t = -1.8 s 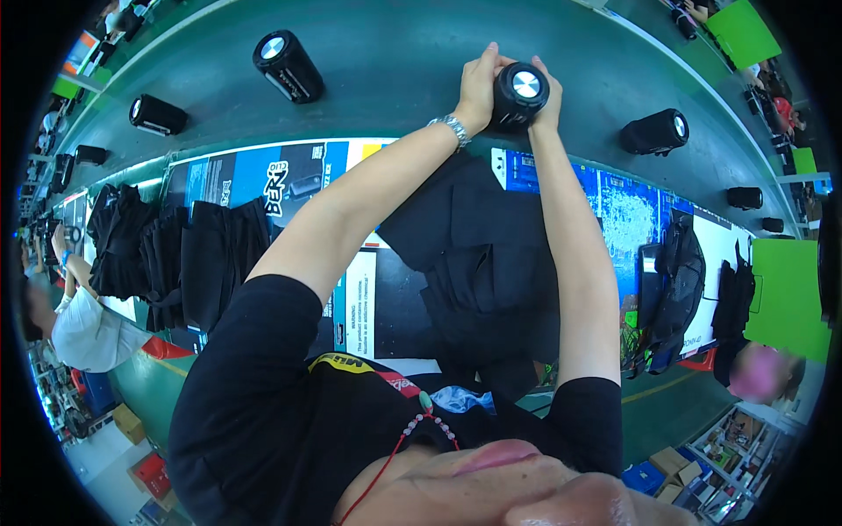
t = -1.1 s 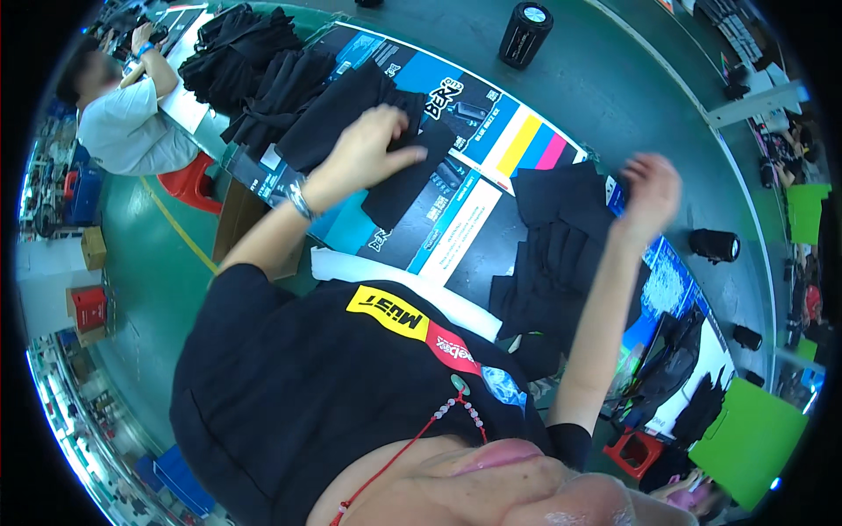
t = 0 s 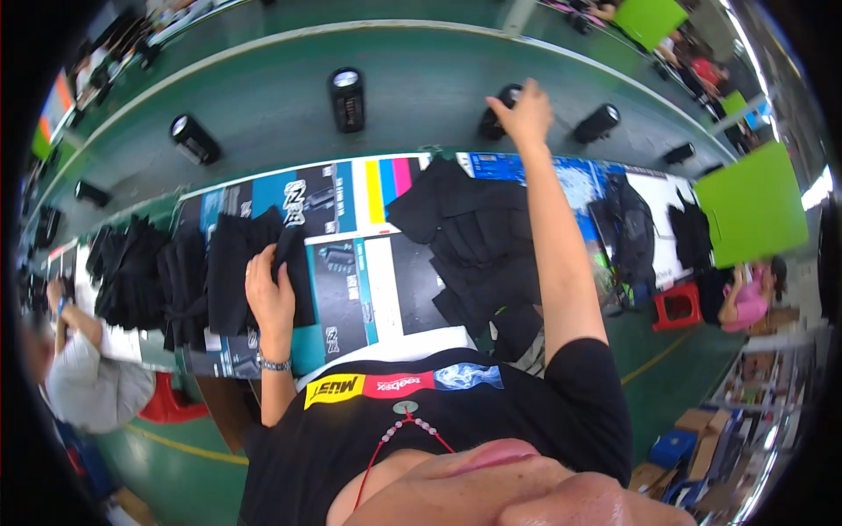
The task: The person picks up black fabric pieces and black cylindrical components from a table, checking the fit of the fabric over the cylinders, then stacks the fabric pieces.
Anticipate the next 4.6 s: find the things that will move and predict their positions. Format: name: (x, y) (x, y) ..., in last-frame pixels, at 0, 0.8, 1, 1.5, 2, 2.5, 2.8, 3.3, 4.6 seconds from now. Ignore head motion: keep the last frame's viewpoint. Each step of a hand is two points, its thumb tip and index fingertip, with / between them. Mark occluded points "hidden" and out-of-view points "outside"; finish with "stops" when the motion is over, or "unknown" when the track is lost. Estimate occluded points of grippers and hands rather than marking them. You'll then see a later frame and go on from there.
black cylindrical speaker: (499, 114) (519, 133) stops
black cylindrical speaker: (346, 100) (346, 100) (346, 100) (346, 100) (346, 100) (346, 100) (346, 100) (434, 100) (460, 92)
black fabric sleeve: hidden (271, 247) (267, 242) (351, 218) (412, 153) (412, 73) (420, 82) (433, 96) (423, 99)
black fabric sleeve: hidden (348, 228) (381, 229) (388, 241) (451, 198) (448, 119) (453, 115) (473, 125) (455, 140)
black fabric sleeve: (295, 274) (311, 232) (325, 235) (334, 240) (344, 245) stops
left hand: (281, 263)/(274, 245) (262, 232)/(269, 226) (253, 227)/(267, 219) (340, 192)/(349, 176) (389, 144)/(411, 146) (396, 67)/(391, 63) (399, 69)/(397, 71) (437, 66)/(440, 76) (417, 79)/(418, 86)
right hand: (495, 98)/(530, 84) (365, 207)/(347, 193) (378, 193)/(368, 196) (365, 206)/(355, 198) (441, 127)/(436, 127) (440, 64)/(445, 66) (438, 69)/(435, 74) (449, 88)/(452, 96) (466, 82)/(444, 101)

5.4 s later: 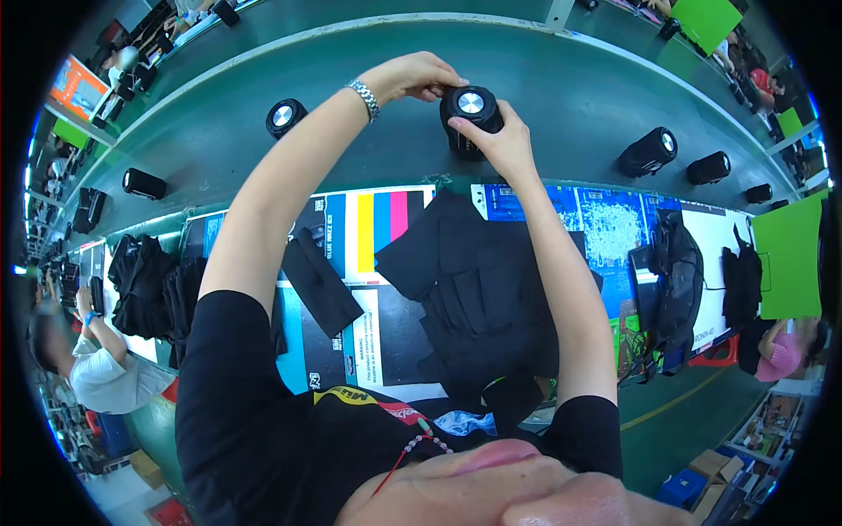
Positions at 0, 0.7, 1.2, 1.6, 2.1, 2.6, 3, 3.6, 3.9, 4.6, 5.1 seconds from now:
black cylindrical speaker: (470, 118) (494, 116) (501, 125) (505, 125) (516, 122) (540, 125) (636, 159) stops
black fabric sleeve: (470, 129) (487, 126) (492, 135) (502, 129) (520, 103) (537, 137) hidden hidden hidden hidden hidden
black fabric sleeve: (498, 170) (523, 176) (535, 178) (535, 167) (574, 143) (593, 158) (610, 174) (448, 241) (418, 251) (436, 251) (420, 252)
left hand: (470, 81)/(460, 92) (505, 84)/(491, 79) (522, 92)/(505, 86) (531, 102)/(521, 95) (504, 41)/(514, 50) (503, 81)/(532, 101) (461, 117)/(478, 127) (425, 189)/(431, 183) (400, 205)/(413, 199) (429, 240)/(434, 226) (414, 219)/(419, 213)
right hand: (457, 122)/(484, 106) (484, 122)/(500, 113) (490, 131)/(498, 118) (496, 111)/(510, 108) (560, 97)/(558, 100) (553, 99)/(542, 102) (653, 164)/(628, 139) (504, 208)/(453, 187) (441, 227)/(430, 210) (448, 253)/(448, 234) (441, 246)/(442, 228)

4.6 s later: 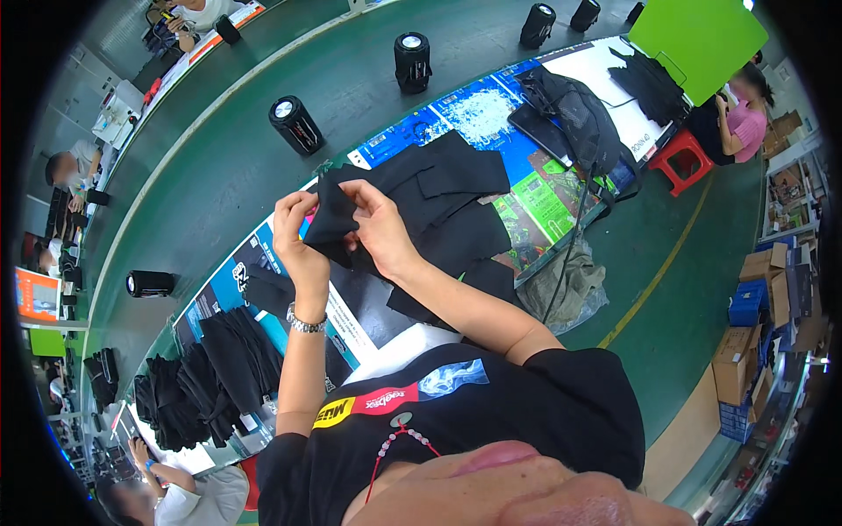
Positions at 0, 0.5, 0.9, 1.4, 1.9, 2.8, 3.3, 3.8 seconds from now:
black cylindrical speaker: (297, 125) (297, 125) (297, 125) (297, 125) (297, 125) (297, 125) (271, 149) (300, 125)
black fabric sleeve: (331, 214) (321, 222) (318, 231) (312, 188) (357, 142) (308, 104) (324, 119) (336, 132)
left hand: (321, 209)/(316, 196) (305, 203)/(305, 197) (296, 198)/(300, 191) (301, 174)/(308, 164) (309, 139)/(321, 132) (280, 111)/(288, 112) (296, 89)/(310, 100) (307, 117)/(313, 109)
right hand: (343, 211)/(333, 197) (329, 206)/(320, 193) (330, 227)/(331, 224) (337, 152)/(322, 159) (379, 115)/(367, 106) (314, 80)/(313, 88) (337, 105)/(341, 110) (348, 110)/(354, 114)

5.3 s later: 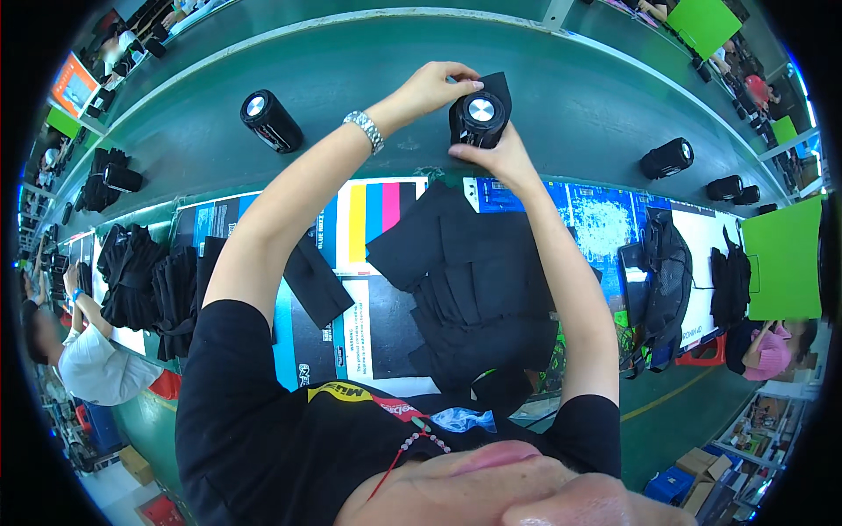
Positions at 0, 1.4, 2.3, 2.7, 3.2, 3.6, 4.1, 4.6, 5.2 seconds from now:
black cylindrical speaker: (479, 121) (512, 122) (547, 148) stops
black cylindrical speaker: (271, 121) (271, 121) (271, 121) (271, 121) (271, 121) (271, 121) (271, 121) (271, 121) (434, 115)
black fabric sleeve: (492, 95) (514, 136) hidden hidden hidden hidden hidden hidden hidden
black fabric sleeve: (316, 280) (316, 280) (275, 312) (285, 334) (270, 287) (357, 97) (386, 96) (391, 90) (442, 99)
left hand: (482, 83)/(478, 83) (480, 82)/(517, 96) (309, 263)/(307, 248) (318, 289)/(330, 271) (290, 193)/(307, 188) (360, 71)/(366, 70) (369, 79)/(382, 80) (384, 88)/(393, 92) (445, 70)/(456, 76)
right hand: (452, 146)/(471, 107) (540, 103)/(525, 93) (358, 251)/(319, 245) (348, 270)/(343, 260) (373, 166)/(368, 171) (418, 63)/(425, 68) (435, 73)/(429, 79) (429, 65)/(423, 71) (471, 91)/(467, 96)

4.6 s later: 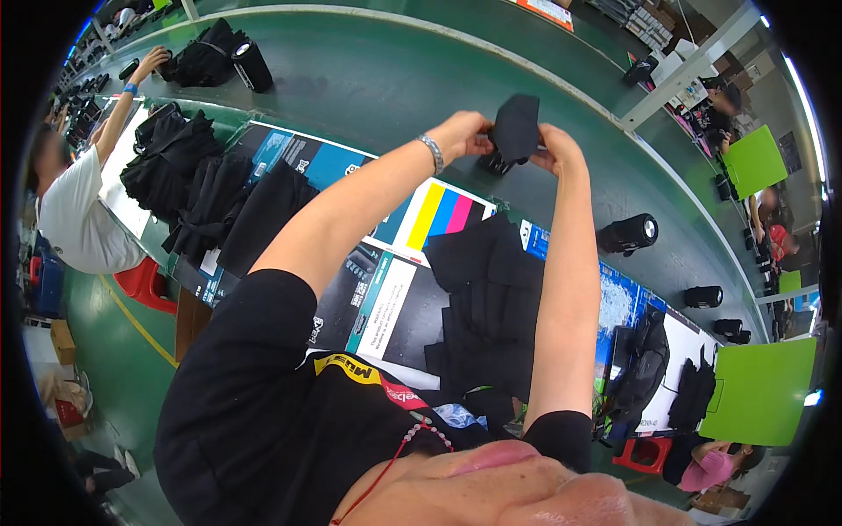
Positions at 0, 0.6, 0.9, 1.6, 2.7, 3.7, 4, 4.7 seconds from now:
black cylindrical speaker: (500, 155) (532, 159) (535, 160) (540, 153) (549, 152) (561, 171) (557, 183) (599, 213)
black fabric sleeve: (516, 128) (535, 154) (522, 169) (530, 168) (535, 162) (550, 185) hidden hidden
left hand: (491, 120)/(496, 126) (541, 129)/(547, 138) (517, 143)/(510, 145) (545, 154)/(532, 125) (569, 130)/(558, 120) (541, 137)/(555, 159) (509, 142)/(506, 143) (267, 196)/(262, 190)
right hand: (534, 120)/(527, 122) (553, 156)/(547, 158) (540, 164)/(535, 169) (552, 161)/(556, 175) (532, 143)/(554, 152) (576, 154)/(566, 152) (587, 175)/(575, 174) (357, 219)/(356, 218)

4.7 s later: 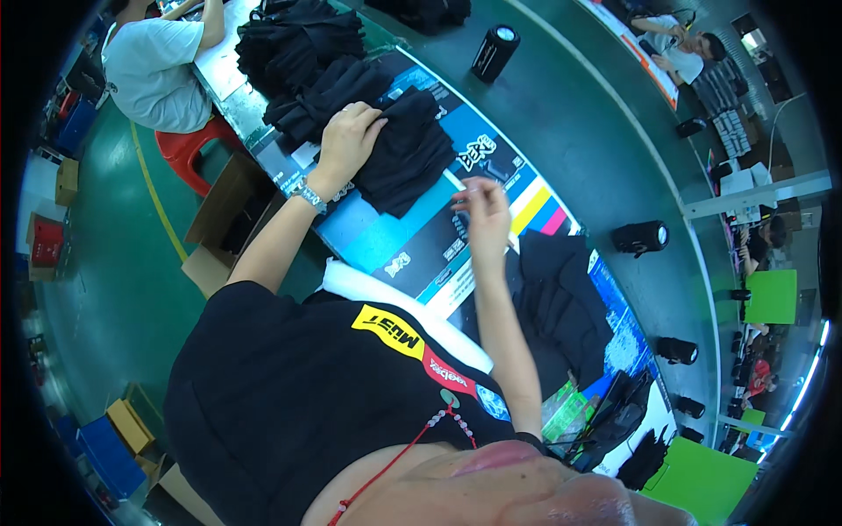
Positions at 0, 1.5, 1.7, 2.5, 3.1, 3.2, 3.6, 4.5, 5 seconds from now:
black cylindrical speaker: (495, 53) (495, 53) (495, 53) (495, 53) (495, 53) (495, 53) (495, 53) (581, 123) (585, 135)
black fabric sleeve: (401, 147) (443, 175) (437, 174) (474, 178) (517, 148) (533, 131) (561, 92) (572, 125) (567, 149)
black fabric sleeve: hidden (495, 203) (482, 211) (496, 207) (540, 200) (541, 192) (556, 158) (574, 176) (554, 183)
left hand: (382, 121)/(378, 112) (453, 130)/(463, 148) (451, 126)/(461, 144) (475, 163)/(486, 152) (500, 126)/(510, 129) (522, 106)/(526, 108) (554, 77)/(554, 78) (576, 110)/(573, 120) (569, 124)/(565, 118)
right hand: (474, 183)/(470, 181) (490, 200)/(496, 187) (492, 190)/(497, 178) (493, 172)/(498, 165) (552, 151)/(547, 155) (563, 139)/(557, 143) (589, 103)/(586, 111) (594, 142)/(587, 143) (580, 163)/(579, 168)

